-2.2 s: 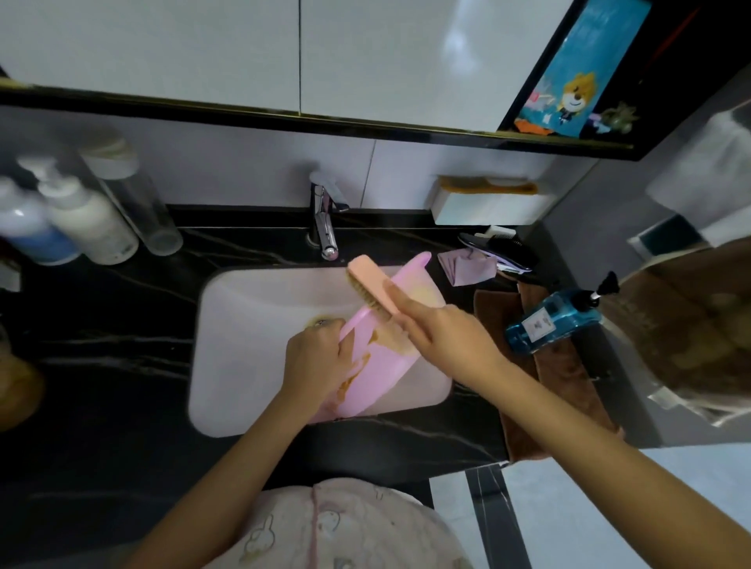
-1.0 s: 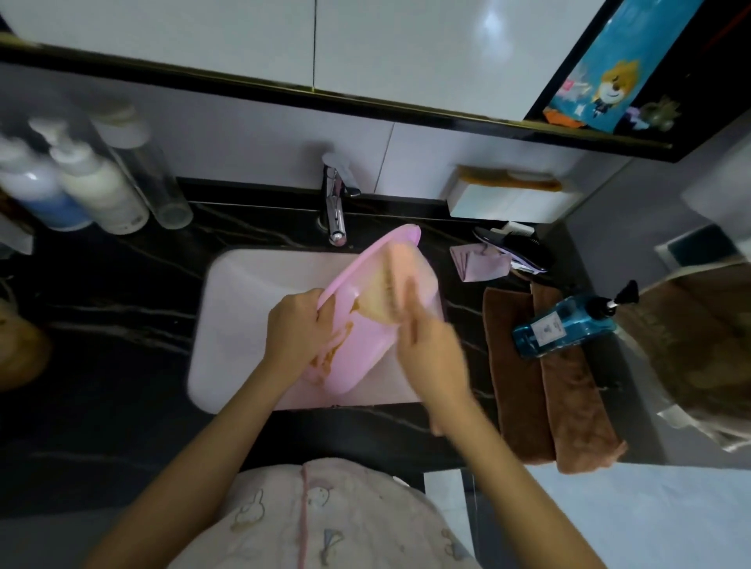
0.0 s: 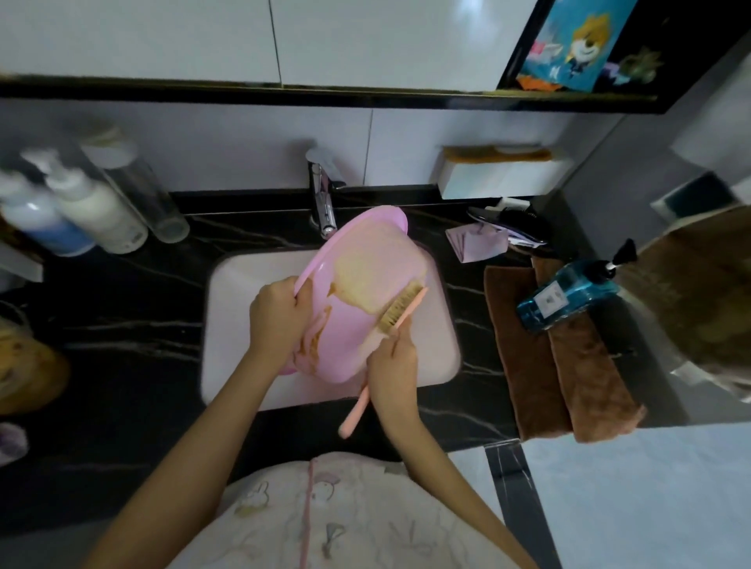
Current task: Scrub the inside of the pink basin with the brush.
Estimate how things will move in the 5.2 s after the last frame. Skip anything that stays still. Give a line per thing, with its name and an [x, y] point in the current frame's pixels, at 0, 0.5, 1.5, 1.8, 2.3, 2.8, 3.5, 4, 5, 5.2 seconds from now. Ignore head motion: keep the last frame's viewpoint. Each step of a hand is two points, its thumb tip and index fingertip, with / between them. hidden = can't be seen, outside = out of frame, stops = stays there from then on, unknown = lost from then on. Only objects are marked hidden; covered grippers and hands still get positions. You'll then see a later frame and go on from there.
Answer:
pink plastic basin: [358, 293] [355, 294] [338, 295] [333, 290] [341, 290] [344, 294] [350, 292] [351, 289] [335, 285] [333, 287]
peach long-handled scrub brush: [386, 346] [402, 323] [411, 277] [419, 272] [376, 277] [377, 295] [389, 315] [419, 297] [414, 281] [395, 297]
left hand: [304, 278]/[304, 308] [302, 276]/[301, 309] [276, 302]/[285, 322] [273, 265]/[273, 298] [289, 264]/[290, 296] [295, 274]/[299, 302] [297, 271]/[297, 301] [297, 263]/[295, 296] [277, 250]/[276, 286] [281, 252]/[279, 289]
right hand: [386, 330]/[399, 307] [400, 303]/[417, 286] [397, 265]/[397, 231] [403, 265]/[391, 235] [362, 261]/[368, 227] [362, 275]/[373, 240] [379, 311]/[390, 265] [414, 284]/[432, 253] [404, 277]/[423, 243] [386, 290]/[400, 248]

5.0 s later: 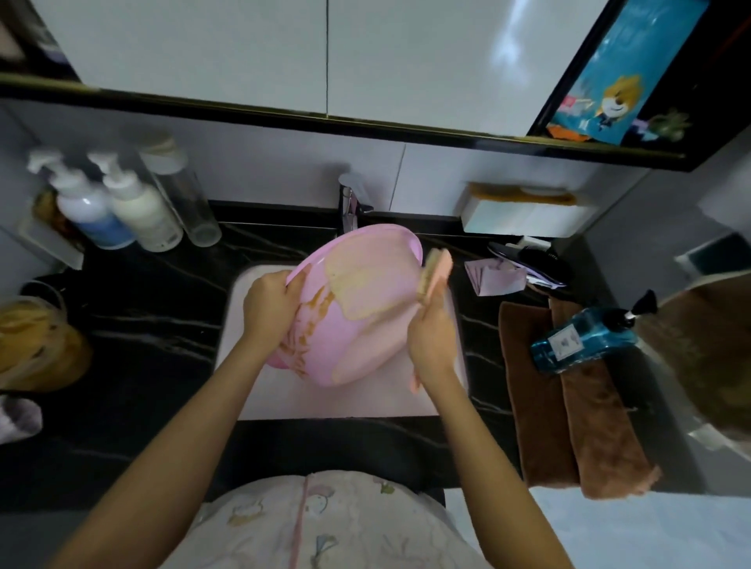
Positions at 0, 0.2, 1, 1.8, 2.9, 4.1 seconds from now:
peach long-handled scrub brush: [429, 309] [410, 322] [456, 339] [419, 325] [365, 330] [418, 329]
right hand: [421, 303]/[442, 272] [402, 314]/[420, 275] [440, 313]/[438, 333] [410, 328]/[408, 284] [362, 341]/[375, 294] [429, 312]/[421, 313]

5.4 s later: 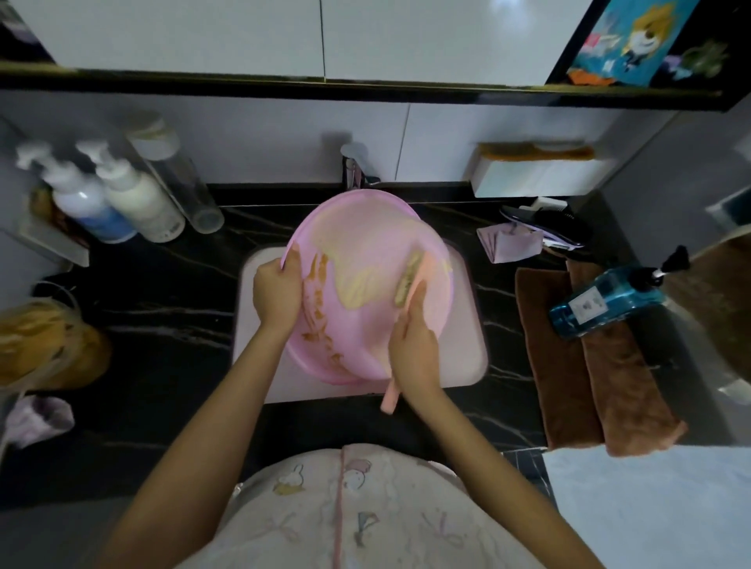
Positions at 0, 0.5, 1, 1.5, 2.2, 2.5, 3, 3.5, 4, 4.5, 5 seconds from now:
pink plastic basin: [367, 285] [338, 288] [340, 300] [353, 300] [353, 295] [354, 293] [359, 297] [355, 297] [361, 295] stops
peach long-handled scrub brush: [407, 320] [398, 362] [396, 340] [426, 315] [437, 295] [410, 289] [430, 257] [430, 283] [429, 281] [469, 282] [432, 279]
left hand: [293, 249]/[296, 280] [262, 327]/[273, 331] [309, 257]/[301, 289] [330, 239]/[314, 275] [320, 232]/[307, 271] [324, 233]/[315, 268] [336, 240]/[330, 271] [333, 236]/[328, 262] [340, 230]/[336, 258] [343, 234]/[338, 263] [344, 231]/[337, 264]
right hand: [401, 315]/[428, 279] [392, 342]/[412, 324] [393, 319]/[405, 294] [420, 306]/[431, 262] [419, 284]/[409, 254] [391, 271]/[386, 245] [422, 243]/[427, 234] [414, 269]/[412, 239] [412, 264]/[410, 232] [451, 264]/[447, 243] [416, 263]/[423, 228]

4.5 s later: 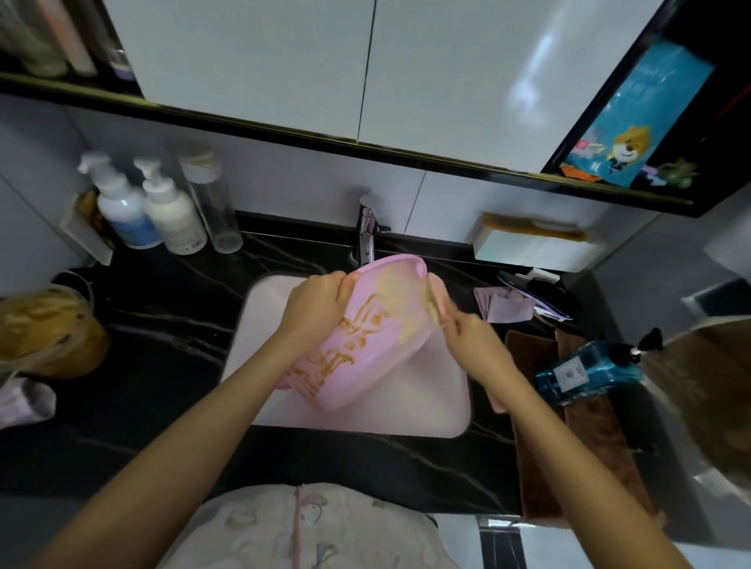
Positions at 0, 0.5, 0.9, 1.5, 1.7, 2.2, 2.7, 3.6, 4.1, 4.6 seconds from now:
pink plastic basin: [361, 331] [359, 329] [359, 325] [355, 322] [359, 324] [355, 322] [343, 313] [354, 321] stops
peach long-handled scrub brush: [459, 332] [425, 324] [417, 340] [419, 345] [436, 343] [411, 352] [410, 315] [415, 335] [442, 326] [403, 345]
left hand: [350, 270]/[341, 295] [351, 268]/[340, 296] [352, 258]/[338, 287] [350, 253]/[337, 282] [352, 255]/[339, 284] [345, 257]/[332, 288] [290, 275]/[283, 281] [341, 264]/[322, 292] [337, 265]/[325, 294] [332, 261]/[322, 289]
right hand: [444, 313]/[443, 294] [412, 307]/[423, 277] [408, 336]/[415, 295] [414, 334]/[429, 302] [435, 324]/[448, 305] [399, 341]/[426, 308] [400, 302]/[405, 265] [410, 336]/[402, 296] [434, 314]/[443, 282] [400, 351]/[409, 309]

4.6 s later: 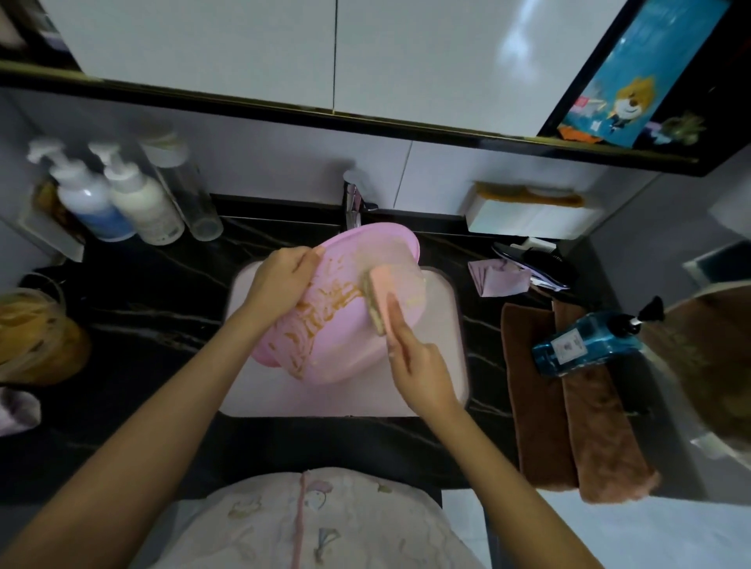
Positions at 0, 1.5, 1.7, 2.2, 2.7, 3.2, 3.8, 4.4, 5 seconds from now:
pink plastic basin: [346, 304] [360, 308] [361, 309] [357, 311] [358, 308] [361, 309] [361, 308] [354, 304] [357, 299]
peach long-handled scrub brush: [397, 330] [454, 314] [391, 329] [444, 318] [418, 330] [407, 338] [439, 306] [445, 331] [347, 354]
left hand: [317, 245]/[308, 276] [337, 252]/[324, 283] [344, 251]/[331, 283] [339, 255]/[326, 287] [340, 248]/[322, 281] [343, 252]/[328, 283] [346, 253]/[333, 284] [335, 242]/[321, 274] [336, 241]/[318, 271]
right hand: [393, 336]/[400, 292] [439, 293]/[441, 264] [380, 321]/[382, 280] [436, 303]/[446, 266] [407, 323]/[421, 285] [403, 336]/[415, 295] [429, 295]/[442, 263] [437, 321]/[450, 288] [341, 358]/[353, 309]

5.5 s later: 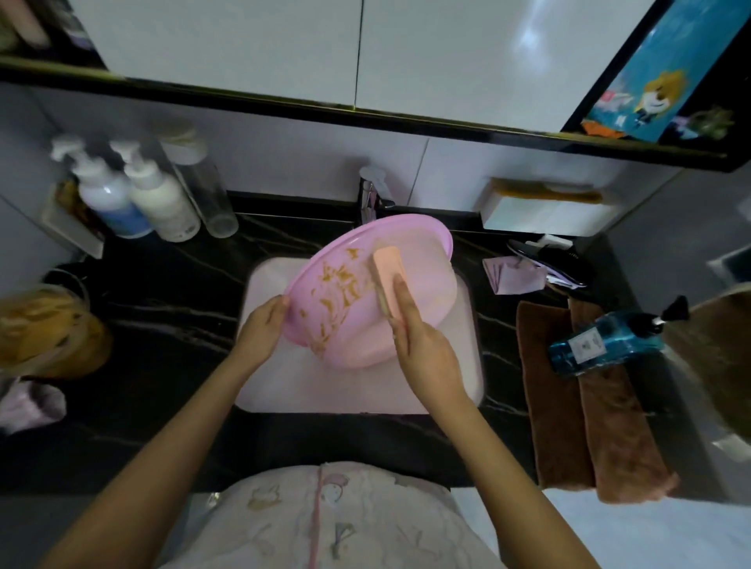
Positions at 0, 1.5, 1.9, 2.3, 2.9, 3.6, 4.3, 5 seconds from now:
pink plastic basin: [370, 290] [372, 308] [374, 308] [367, 302] [370, 303] [383, 309] stops
peach long-handled scrub brush: [405, 317] [445, 300] [426, 318] [425, 340] [438, 335] [445, 311] [446, 306] [448, 304]
left hand: [288, 297]/[300, 308] [351, 259]/[338, 292] [352, 259]/[343, 291] [333, 252]/[315, 289] [341, 253]/[326, 288] [365, 259]/[351, 292] [369, 262]/[352, 300] [362, 259]/[352, 293]
right hand: [395, 316]/[409, 274] [436, 295]/[437, 260] [419, 321]/[423, 278] [420, 347]/[424, 303] [434, 326]/[450, 298] [435, 294]/[453, 261] [434, 288]/[449, 257] [438, 290]/[458, 253]

